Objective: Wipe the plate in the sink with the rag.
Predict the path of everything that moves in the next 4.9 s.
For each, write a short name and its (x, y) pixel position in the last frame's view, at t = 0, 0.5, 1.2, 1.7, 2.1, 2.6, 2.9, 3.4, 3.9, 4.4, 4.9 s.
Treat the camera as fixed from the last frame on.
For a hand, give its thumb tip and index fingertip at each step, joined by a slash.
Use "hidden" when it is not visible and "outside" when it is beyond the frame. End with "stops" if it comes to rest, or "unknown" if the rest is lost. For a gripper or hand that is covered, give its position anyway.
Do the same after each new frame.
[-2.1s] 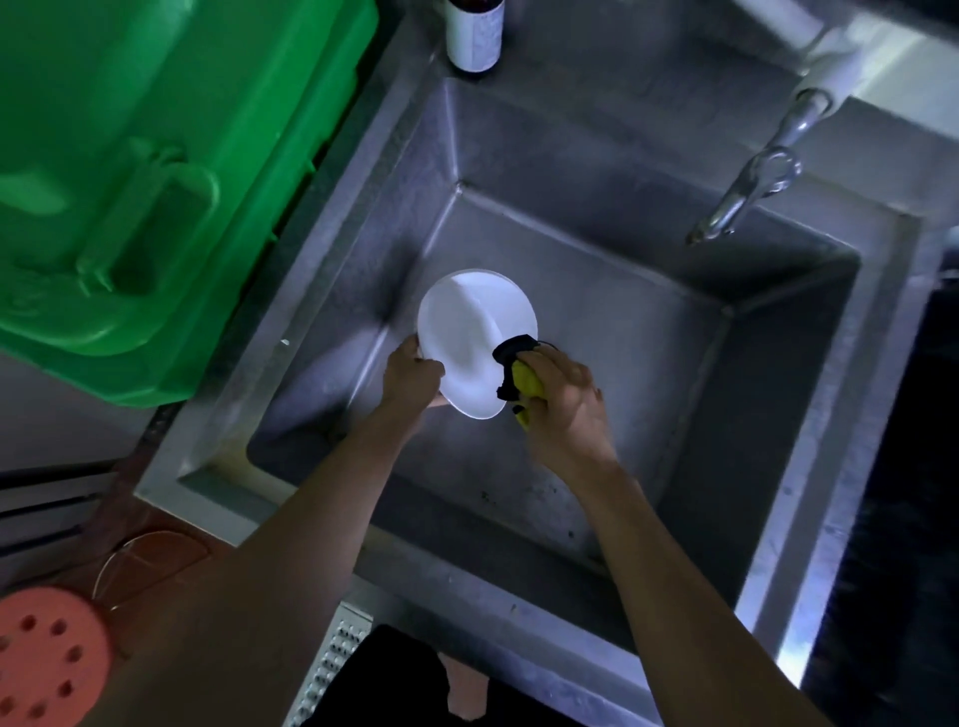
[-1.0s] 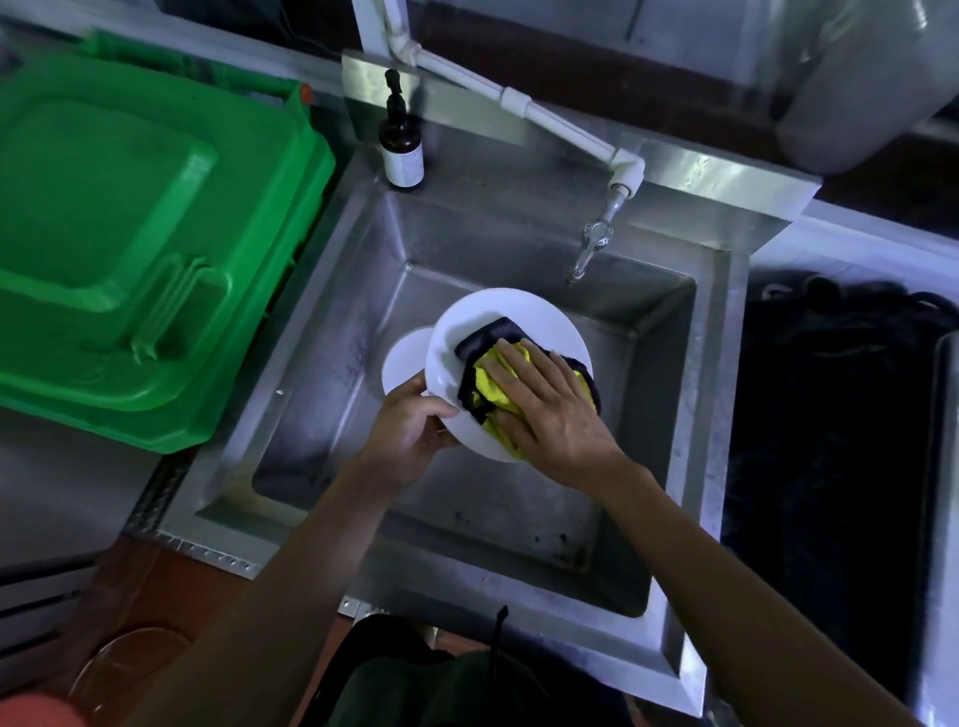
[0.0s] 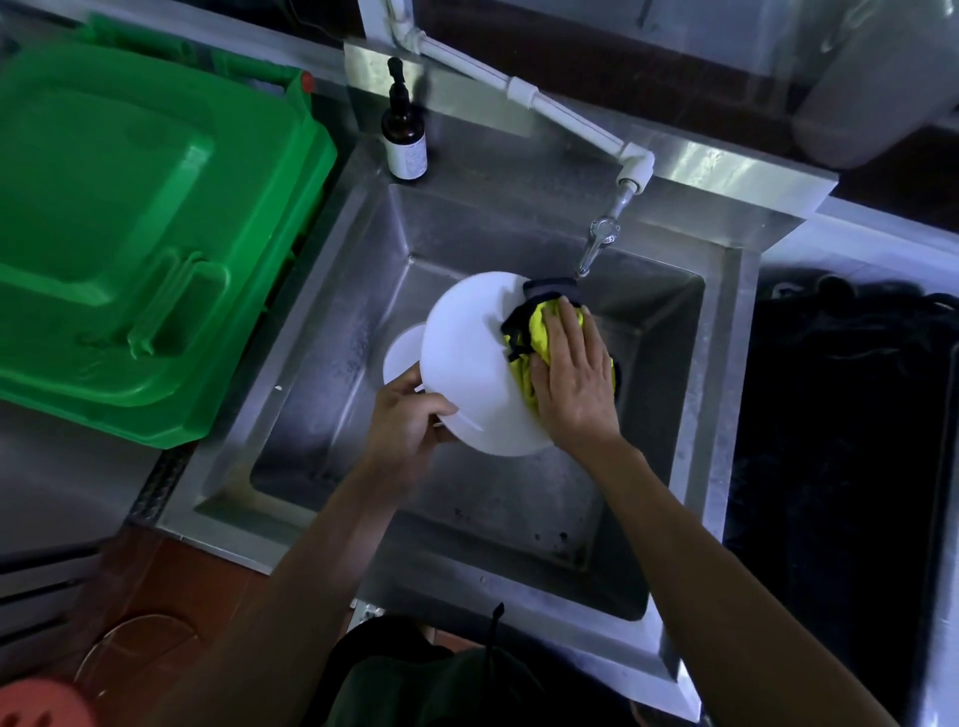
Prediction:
white round plate: (506, 364) (501, 348) (497, 366) (515, 398) (522, 413) (505, 409) (511, 414) (486, 384) (482, 358) (475, 350) (471, 367)
yellow and black rag: (548, 339) (506, 378) (532, 391) (553, 343) (505, 343) (469, 376) (477, 346) (523, 331) (491, 385) (528, 372) (546, 379)
left hand: (452, 411)/(465, 369) (463, 405)/(469, 363) (455, 416)/(460, 377) (460, 433)/(479, 390) (466, 442)/(485, 405) (454, 450)/(472, 415) (453, 446)/(469, 412) (440, 433)/(449, 386) (448, 416)/(448, 373) (433, 406)/(428, 381) (410, 404)/(424, 378)
right hand: (538, 352)/(555, 309) (489, 400)/(507, 360) (525, 409)/(543, 372) (551, 350)/(571, 310) (489, 356)/(493, 305) (452, 405)/(449, 352) (460, 360)/(461, 310) (513, 344)/(529, 303) (472, 401)/(493, 361) (512, 391)/(549, 360) (539, 372)/(556, 353)

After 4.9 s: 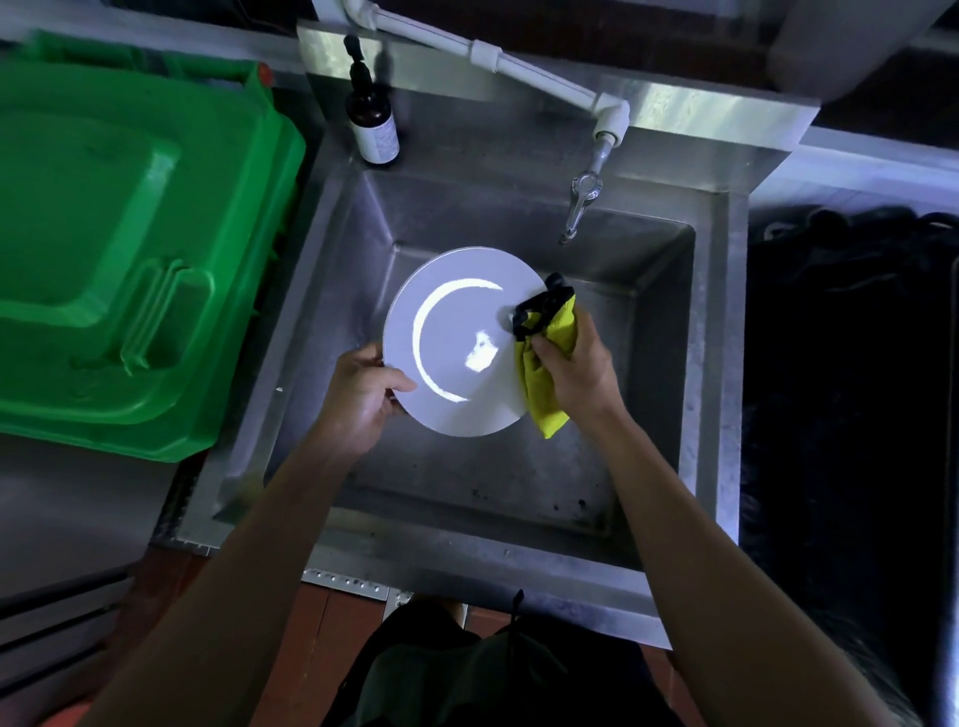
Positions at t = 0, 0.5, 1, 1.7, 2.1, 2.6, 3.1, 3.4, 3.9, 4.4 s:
white round plate: (469, 342) (471, 355) (479, 356) (486, 347) (474, 348) (462, 347) (471, 337) (472, 341) (479, 336) (495, 352)
yellow and black rag: (545, 345) (548, 333) (530, 316) (535, 339) (531, 360) (518, 359) (488, 345) (492, 364) (548, 346) (553, 322)
left hand: (412, 386)/(423, 358) (410, 372)/(438, 341) (420, 352)/(474, 331) (454, 332)/(469, 351) (457, 347)/(453, 340) (447, 347)/(443, 335) (440, 342)/(448, 324) (443, 354)/(449, 336) (451, 357)/(456, 335) (459, 378)/(470, 346)
right hand: (537, 338)/(553, 319) (538, 332)/(546, 304) (543, 335)/(532, 292) (564, 352)/(546, 320) (553, 379)/(538, 350) (525, 376)/(515, 329) (477, 361)/(483, 324) (485, 383)/(488, 349) (551, 336)/(550, 310) (554, 299)/(551, 292)

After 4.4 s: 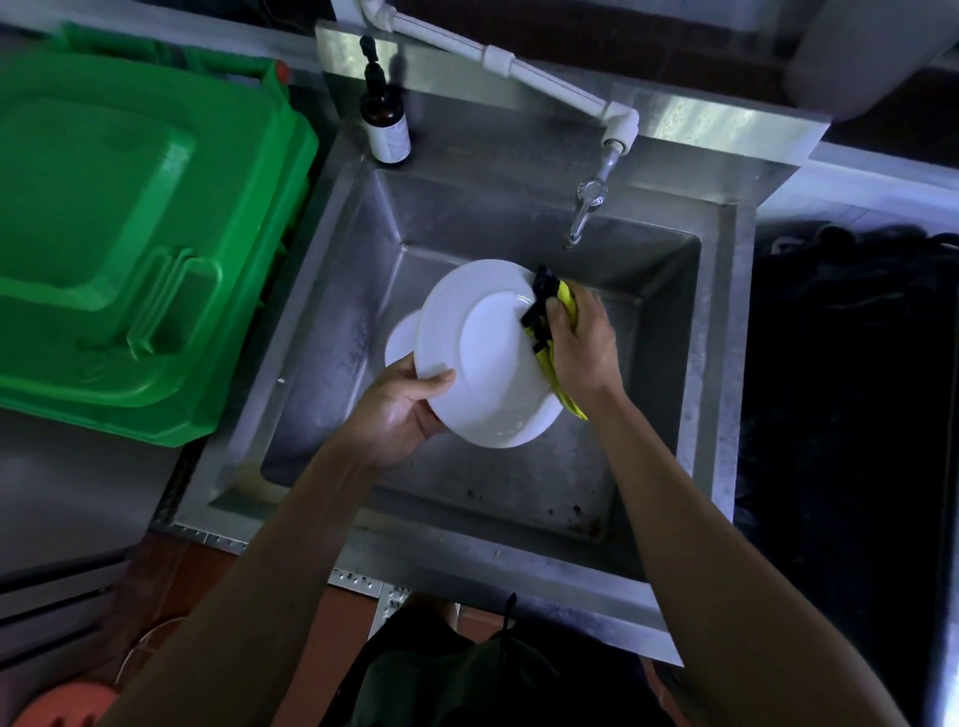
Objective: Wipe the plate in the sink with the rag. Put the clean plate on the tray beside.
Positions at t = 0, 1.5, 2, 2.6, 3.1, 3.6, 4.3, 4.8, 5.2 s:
white round plate: (493, 352) (479, 360) (459, 339) (446, 339) (464, 367) (485, 389) (664, 329) outside outside
yellow and black rag: (553, 325) (507, 322) (474, 346) (496, 358) (535, 336) (515, 329) (741, 394) outside outside
left hand: (455, 376)/(468, 345) (462, 381)/(465, 350) (438, 347)/(448, 332) (411, 350)/(427, 347) (409, 372)/(428, 349) (462, 386)/(478, 369) (631, 360)/(654, 345) outside outside
right hand: (554, 302)/(552, 295) (506, 328)/(514, 301) (470, 354)/(476, 329) (489, 367)/(503, 343) (526, 334)/(528, 312) (516, 344)/(521, 303) (744, 416)/(758, 365) outside outside

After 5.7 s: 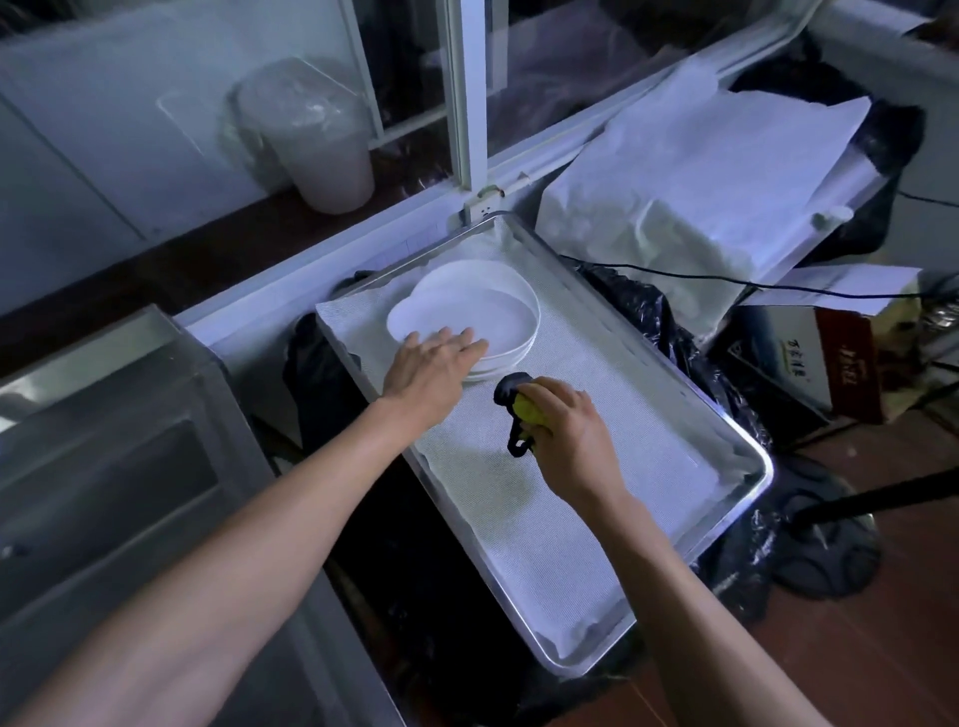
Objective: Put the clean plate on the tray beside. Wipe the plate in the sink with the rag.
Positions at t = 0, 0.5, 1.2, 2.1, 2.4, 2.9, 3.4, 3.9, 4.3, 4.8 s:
yellow and black rag: (521, 409) (531, 410) (526, 409) (236, 522) (86, 649) outside outside (43, 723) (59, 716) (73, 716)
left hand: (447, 363)/(481, 332) (462, 361)/(494, 320) (474, 370)/(486, 343) (188, 597)/(198, 563) outside/(53, 698) outside outside outside outside outside
right hand: (540, 429)/(515, 392) (541, 426)/(525, 394) (533, 425)/(522, 394) (263, 541)/(224, 499) (120, 659)/(74, 627) outside outside (69, 716)/(26, 725) (80, 710)/(49, 717) (92, 712)/(58, 715)

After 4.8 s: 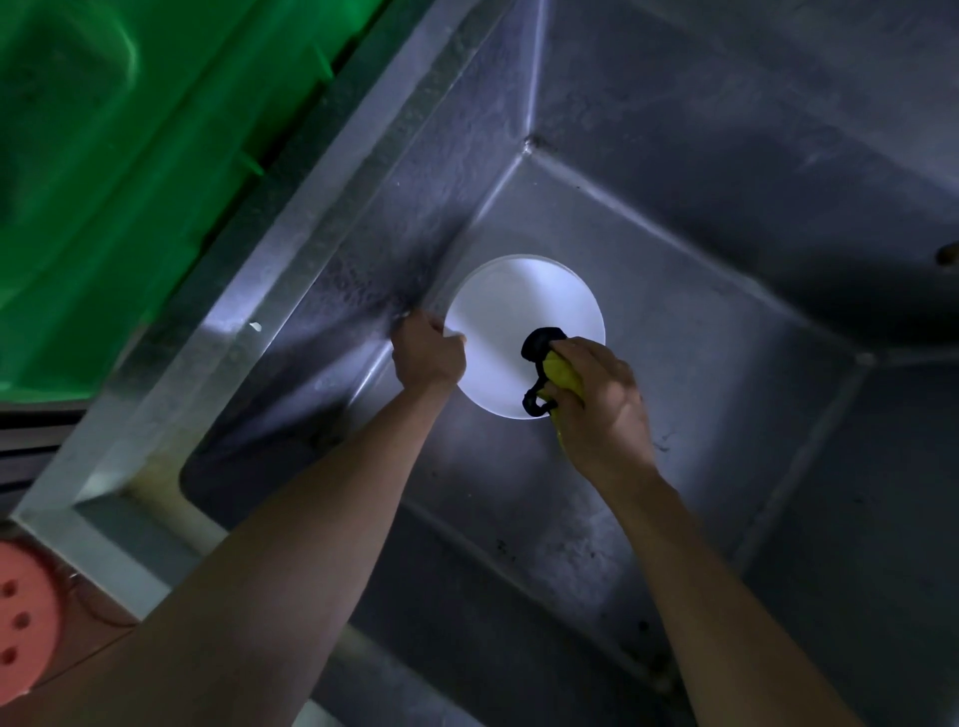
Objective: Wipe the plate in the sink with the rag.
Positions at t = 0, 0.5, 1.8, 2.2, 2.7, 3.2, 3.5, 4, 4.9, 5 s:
white round plate: (524, 336) (513, 346) (691, 455) (838, 498) (921, 614) (889, 516) (864, 463) (821, 393) (806, 517) (809, 536)
yellow and black rag: (554, 373) (561, 387) (675, 453) (869, 509) (874, 377) outside (897, 504) (792, 532) (937, 378) (925, 363)
left hand: (461, 338)/(447, 332) (449, 359)/(447, 348) (558, 503)/(616, 431) (626, 539)/(722, 456) (670, 638)/(768, 563) (644, 602)/(723, 474) (647, 562)/(700, 433) (609, 465)/(665, 412) (605, 580)/(659, 466) (612, 601)/(662, 478)
right hand: (566, 394)/(550, 354) (575, 413)/(550, 372) (643, 500)/(651, 400) (781, 578)/(816, 415) (786, 423)/(859, 243) outside (856, 568)/(942, 455) (720, 607)/(770, 442) (898, 433)/outside (879, 419)/(945, 276)

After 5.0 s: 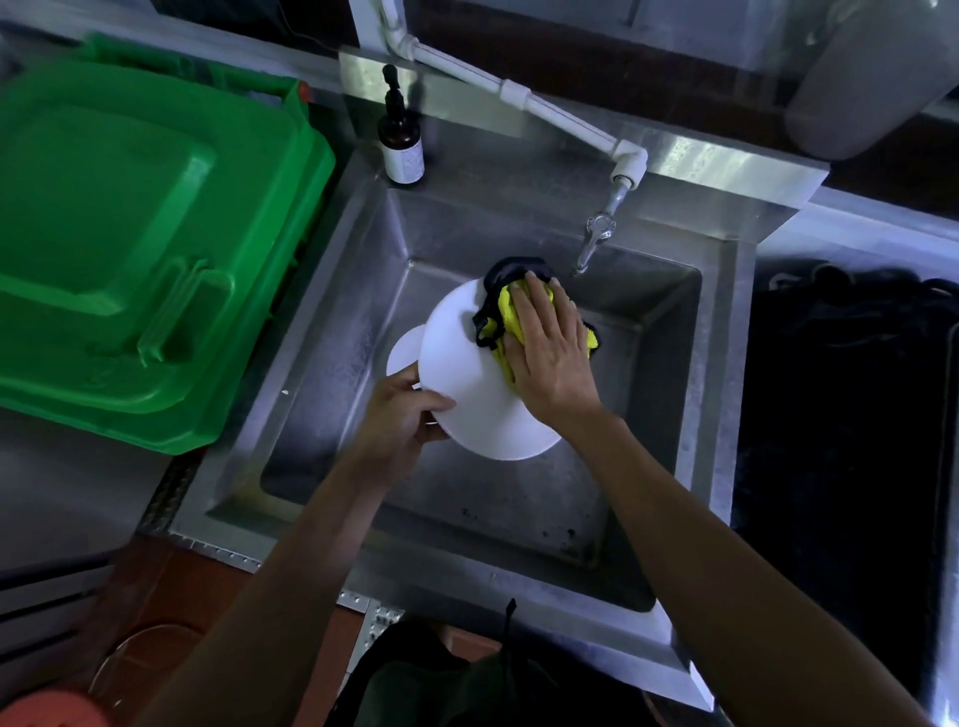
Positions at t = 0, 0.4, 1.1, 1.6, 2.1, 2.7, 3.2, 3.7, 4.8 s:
white round plate: (502, 367) (503, 372) (484, 358) (480, 344) (469, 345) (472, 381) (473, 393) (476, 386) (448, 367)
yellow and black rag: (521, 312) (465, 335) (516, 308) (487, 371) (521, 378) (547, 362) (524, 352) (513, 363) (514, 406)
left hand: (451, 403)/(462, 368) (447, 406)/(462, 378) (436, 401)/(448, 362) (447, 395)/(449, 356) (430, 398)/(434, 363) (418, 405)/(435, 381) (422, 385)/(455, 365) (421, 384)/(445, 359) (434, 366)/(433, 365)
right hand: (513, 330)/(519, 287) (448, 364)/(439, 314) (513, 322)/(524, 281) (470, 388)/(487, 350) (514, 385)/(548, 352) (539, 364)/(548, 333) (529, 362)/(523, 319) (534, 375)/(518, 346) (532, 428)/(511, 376)

